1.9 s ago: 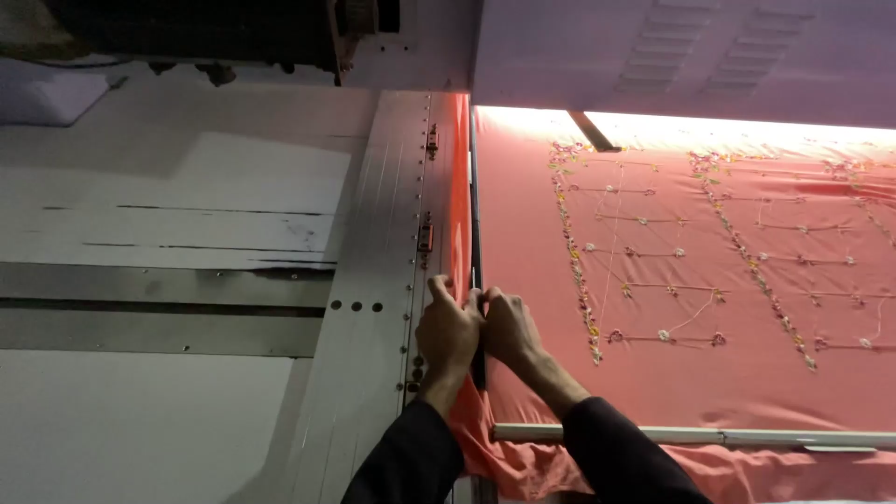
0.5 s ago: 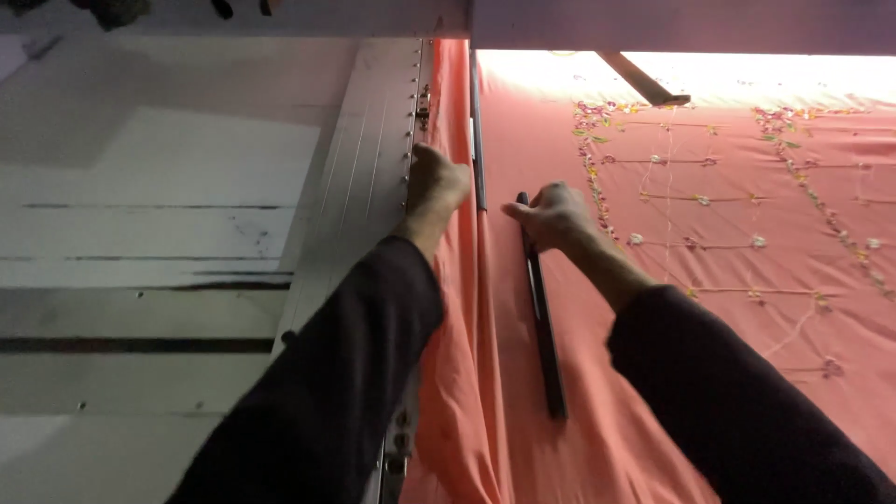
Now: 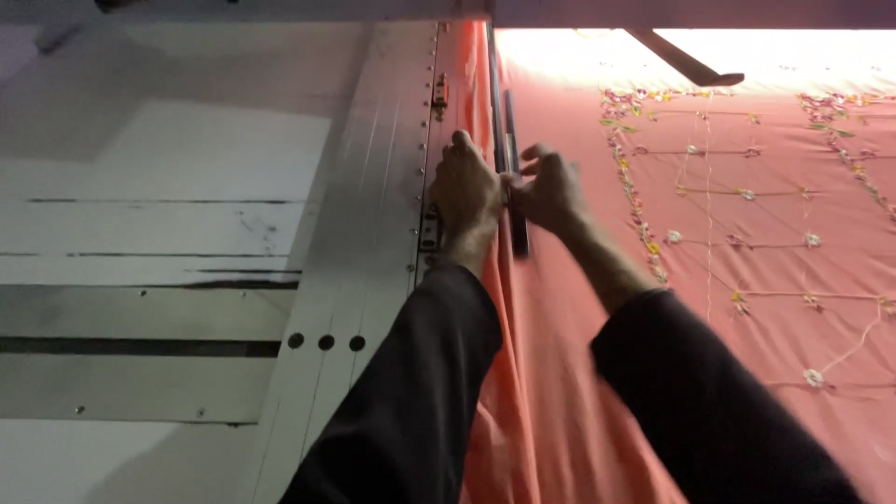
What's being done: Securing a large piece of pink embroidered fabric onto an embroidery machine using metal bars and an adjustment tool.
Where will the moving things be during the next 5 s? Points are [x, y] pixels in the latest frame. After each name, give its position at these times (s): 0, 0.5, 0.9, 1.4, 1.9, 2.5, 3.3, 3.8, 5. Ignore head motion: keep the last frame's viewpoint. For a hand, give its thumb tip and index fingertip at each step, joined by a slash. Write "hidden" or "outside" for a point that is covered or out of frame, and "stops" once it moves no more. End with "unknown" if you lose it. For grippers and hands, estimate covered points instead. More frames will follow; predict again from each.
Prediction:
black clamp bar: [515, 175] [504, 121] [504, 121] [526, 175] [517, 75] stops
black clamp bar: [497, 119] [493, 116] [491, 112] [510, 169] [505, 69] stops
left hand: [481, 153]/[467, 150] [496, 159]/[474, 167] [487, 157]/[484, 162] [490, 188]/[482, 157] [490, 194]/[471, 169] [529, 325]/[527, 275] outside outside outside
right hand: [507, 174]/[523, 157] [492, 196]/[500, 161] [494, 183]/[492, 161] [526, 252]/[522, 245] [488, 195]/[497, 155] [612, 442]/[610, 380] outside outside outside

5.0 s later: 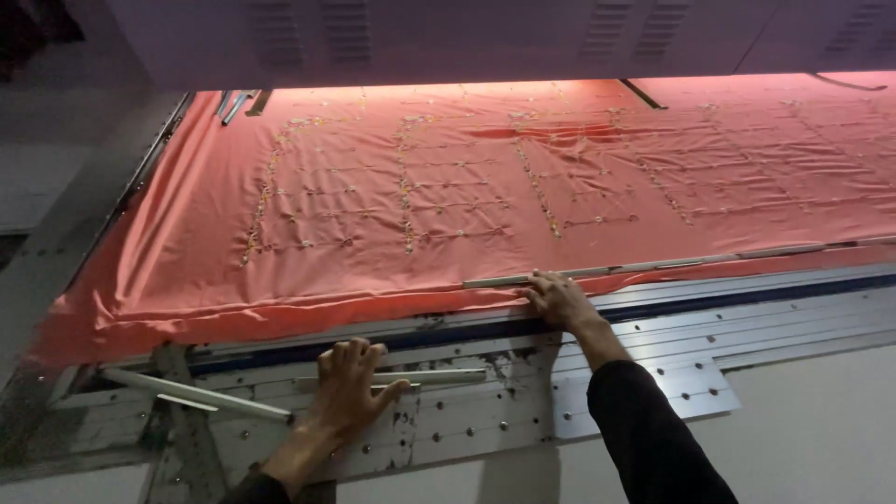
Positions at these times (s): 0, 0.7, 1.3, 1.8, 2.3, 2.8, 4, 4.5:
white clamp bar: [395, 379] [343, 399] [343, 399] [343, 399] [343, 399] [343, 399] [343, 399] hidden
white clamp bar: [539, 277] [515, 290] [505, 290] [522, 359] [477, 372] stops
white clamp bar: [672, 263] [672, 263] [672, 263] [670, 268] [642, 275] [628, 280] [652, 327] [614, 338]
left hand: [406, 385]/[380, 354] [540, 290]/[521, 292] [522, 295]/[520, 276] [591, 365]/[593, 338] [681, 267]/[660, 265] [668, 273]/[658, 268] [742, 309]/[714, 314] [830, 251]/[803, 249]
right hand: [518, 292]/[523, 279] [540, 286]/[547, 279] [534, 286]/[547, 282] [668, 266]/[664, 263] [690, 273]/[700, 263] [687, 273]/[696, 262] [759, 250]/[754, 254] [823, 252]/[824, 249]

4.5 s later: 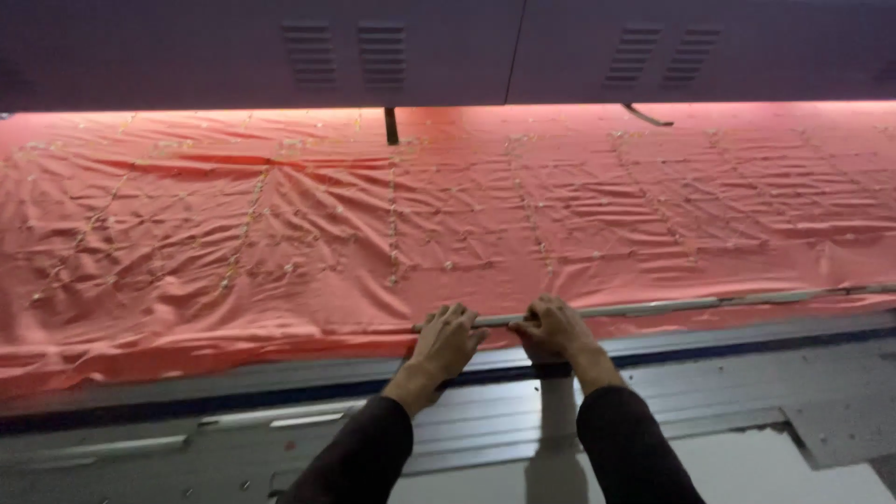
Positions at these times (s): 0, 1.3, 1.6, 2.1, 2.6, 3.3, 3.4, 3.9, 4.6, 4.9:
white clamp bar: [490, 322] [470, 379] stops
white clamp bar: [644, 307] [640, 311] [625, 313] [613, 289] [631, 326] [568, 379] stops
worn beige clamp bar: [784, 297] [784, 297] [784, 297] [784, 297] [784, 297] [759, 299] [760, 295] [768, 294] [834, 337] [879, 363]
left hand: [490, 329]/[476, 323] [653, 336]/[635, 309] [671, 336]/[640, 310] [653, 327]/[639, 298] [683, 338]/[680, 326] [799, 313]/[779, 302] [797, 304]/[773, 295] [796, 292]/[773, 293] outside/[868, 324] outside
right hand: [515, 325]/[530, 319] [655, 321]/[662, 309] [670, 330]/[667, 309] [643, 319]/[650, 302] [725, 319]/[718, 304] [808, 297]/[802, 296] [812, 294]/[804, 291] [809, 291]/[814, 291] [886, 294]/[877, 296] outside

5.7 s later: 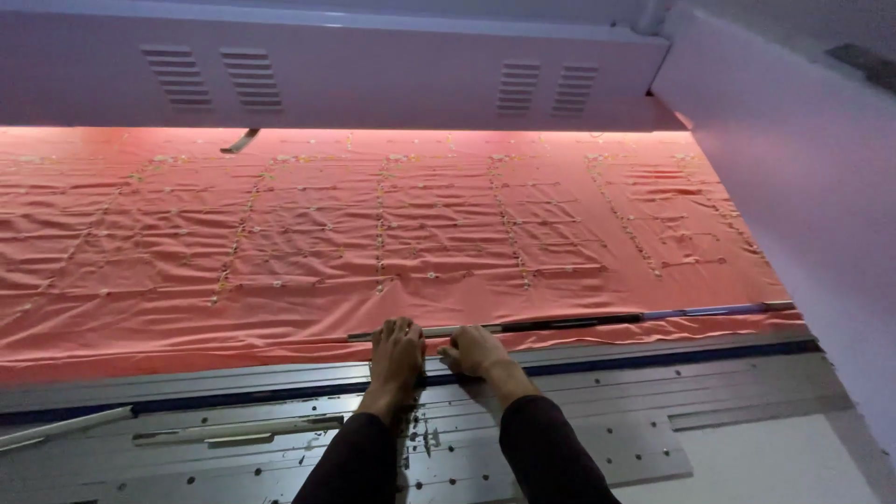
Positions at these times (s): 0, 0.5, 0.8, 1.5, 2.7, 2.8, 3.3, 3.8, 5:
worn beige clamp bar: [427, 332] [432, 335] [435, 335] [433, 332] [435, 332] [437, 338] [497, 414] stops
black clamp bar: [571, 322] [571, 322] [571, 322] [571, 322] [571, 322] [571, 322] [571, 322] [569, 318] [596, 330]
left hand: [426, 342]/[419, 340] [430, 333]/[422, 331] [435, 332]/[427, 337] [438, 334]/[433, 331] [431, 354]/[432, 332] [444, 353]/[440, 339] [503, 423]/[508, 408] [575, 339]/[557, 312] [606, 331]/[586, 327]
right hand: [439, 349]/[454, 358] [440, 317]/[450, 357] [447, 331]/[456, 346] [458, 324]/[463, 355] [455, 341]/[464, 334] [468, 348]/[475, 343] [593, 356]/[584, 356] [583, 325]/[588, 309] [643, 284]/[651, 304]

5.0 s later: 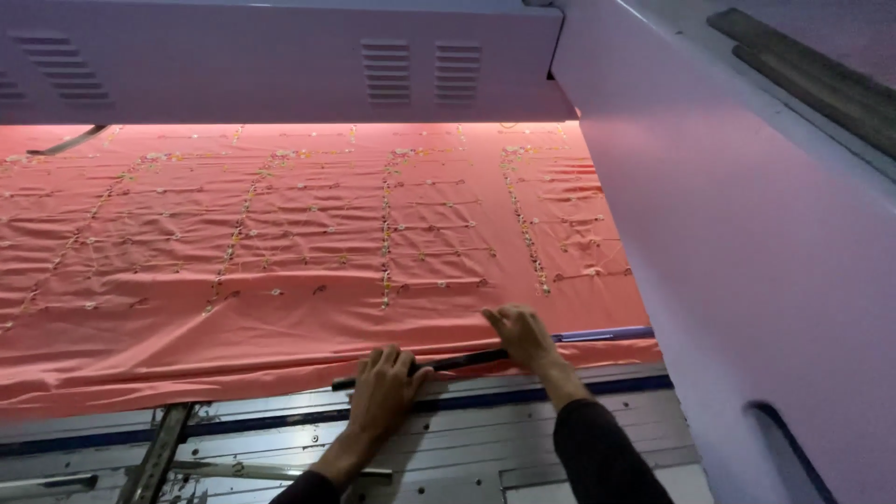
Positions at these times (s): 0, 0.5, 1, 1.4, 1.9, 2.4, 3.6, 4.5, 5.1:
black clamp bar: [427, 368] [457, 439] [453, 437] [453, 437] [453, 437] [453, 437] hidden hidden hidden
purple clamp bar: [595, 336] [580, 338] [576, 337] [574, 331] [551, 339] [536, 414] hidden hidden hidden
left hand: [431, 372]/[412, 365] [508, 404]/[499, 386] [572, 342]/[556, 333] [565, 325]/[553, 331] [546, 341]/[525, 334] [531, 435]/[510, 409] unknown
right hand: [483, 314]/[501, 335] [584, 341]/[592, 330] [581, 341]/[591, 329] [583, 325]/[589, 324] [552, 329]/[564, 329] [538, 401]/[545, 395] unknown

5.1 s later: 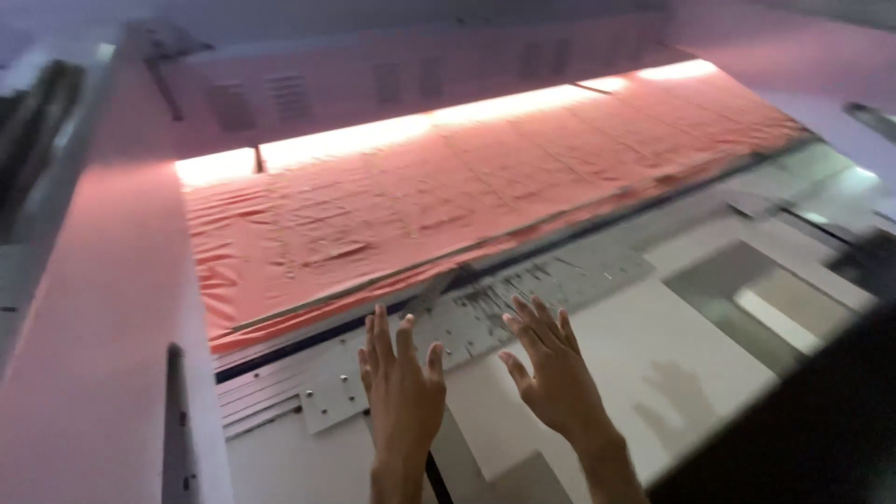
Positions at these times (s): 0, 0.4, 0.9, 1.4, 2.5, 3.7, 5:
worn beige clamp bar: [287, 312] [287, 312] [287, 312] [303, 315] [303, 318] [290, 385] [290, 385]
left hand: [438, 347]/[413, 319] [435, 301]/[401, 286] [398, 289]/[373, 272] [302, 284]/[296, 289] [287, 289]/[281, 287] [391, 273]/[387, 270] [444, 247]/[435, 237]
right hand: [502, 356]/[502, 318] [496, 291]/[485, 263] [431, 281]/[417, 251] [315, 280]/[322, 277] [305, 280]/[317, 272] [397, 261]/[396, 254] [442, 242]/[442, 238]

